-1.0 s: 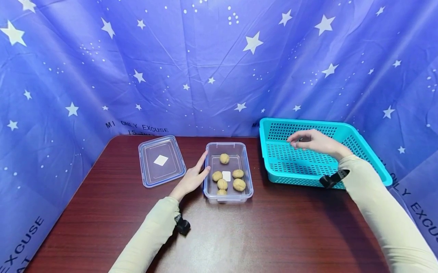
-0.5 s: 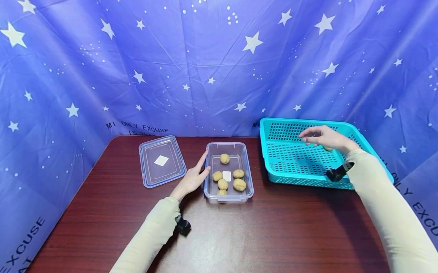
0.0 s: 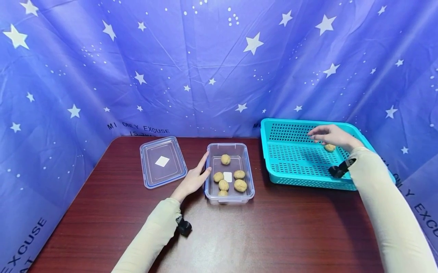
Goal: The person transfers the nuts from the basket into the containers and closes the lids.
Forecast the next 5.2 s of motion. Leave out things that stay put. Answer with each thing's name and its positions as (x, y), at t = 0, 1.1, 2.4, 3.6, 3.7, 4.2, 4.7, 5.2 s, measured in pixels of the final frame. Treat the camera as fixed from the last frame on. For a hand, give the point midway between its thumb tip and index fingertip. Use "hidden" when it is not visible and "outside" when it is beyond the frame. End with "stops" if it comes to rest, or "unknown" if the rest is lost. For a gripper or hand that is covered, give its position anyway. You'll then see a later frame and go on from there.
walnut: (330, 147) (330, 146) (325, 153) (311, 143) (310, 142) (302, 140) (288, 141) (272, 144)
right hand: (314, 135) (334, 140) (331, 151) (315, 143) (313, 142) (306, 139) (292, 139) (275, 143)

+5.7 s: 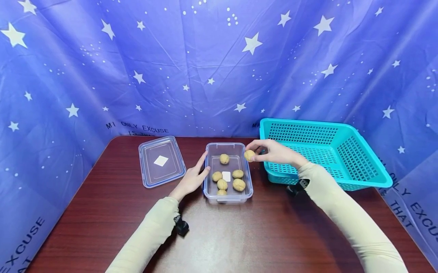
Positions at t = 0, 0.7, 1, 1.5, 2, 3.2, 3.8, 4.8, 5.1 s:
walnut: (250, 155) (228, 170) (226, 176) stops
clear plastic lid with blue rim: (162, 161) (162, 161) (162, 161) (162, 161) (158, 160) (159, 160) (161, 162) (166, 147) (173, 147)
left hand: (211, 160) (199, 155) (184, 154) (153, 157) (141, 162) (142, 166) (143, 166) (147, 154) (154, 151)
right hand: (251, 155) (230, 167) (229, 164) (219, 164) (208, 165) (178, 150) (179, 156) (187, 141) (196, 141)

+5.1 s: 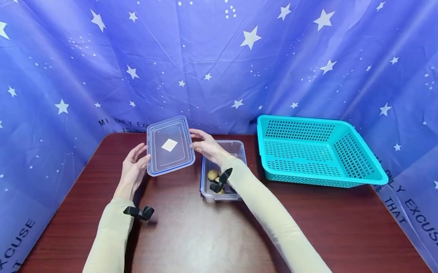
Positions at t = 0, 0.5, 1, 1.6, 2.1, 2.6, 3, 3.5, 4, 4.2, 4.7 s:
clear plastic lid with blue rim: (169, 145) (189, 147) (201, 149) (213, 138) (218, 128) (219, 129) (222, 145) (223, 155) (223, 160) (223, 161) (219, 160)
left hand: (149, 149) (169, 150) (181, 149) (190, 141) (195, 135) (193, 135) (198, 144) (205, 157) (208, 164) (208, 165) (203, 162)
right hand: (192, 139) (213, 142) (227, 145) (243, 136) (251, 129) (253, 133) (250, 142) (244, 154) (242, 161) (242, 163) (239, 158)

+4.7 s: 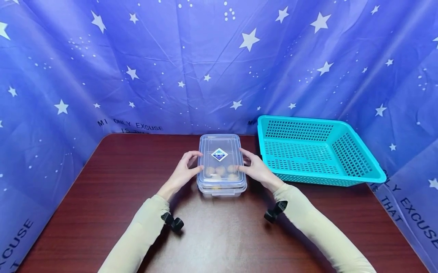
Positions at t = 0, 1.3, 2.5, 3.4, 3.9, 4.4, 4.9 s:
clear plastic food container: (221, 168) (218, 164) (217, 159) stops
left hand: (205, 161) (202, 158) (201, 151) stops
right hand: (240, 157) (239, 158) (239, 150) stops

